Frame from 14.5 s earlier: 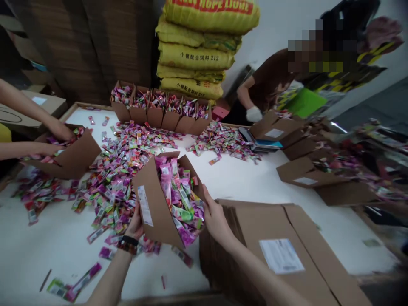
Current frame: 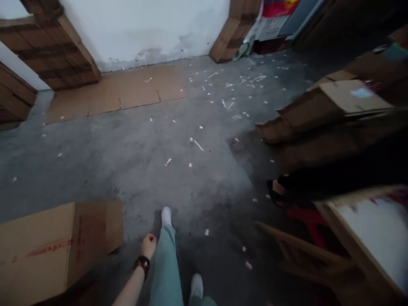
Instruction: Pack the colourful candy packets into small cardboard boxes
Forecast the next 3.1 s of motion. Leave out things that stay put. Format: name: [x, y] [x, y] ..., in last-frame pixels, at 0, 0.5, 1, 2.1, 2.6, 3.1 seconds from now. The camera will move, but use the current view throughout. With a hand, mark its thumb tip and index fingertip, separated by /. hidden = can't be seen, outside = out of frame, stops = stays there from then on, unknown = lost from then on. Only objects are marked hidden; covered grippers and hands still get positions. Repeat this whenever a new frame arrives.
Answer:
green candy packet: [168, 162] [174, 157] [239, 172] hidden hidden hidden
left hand: [153, 237]/[156, 239] [172, 162]/[169, 161] [225, 193]/[222, 195] unknown

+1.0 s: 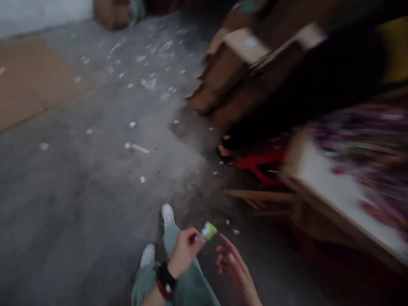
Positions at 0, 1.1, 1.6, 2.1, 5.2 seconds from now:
right hand: [227, 251]/[220, 240] outside outside outside outside

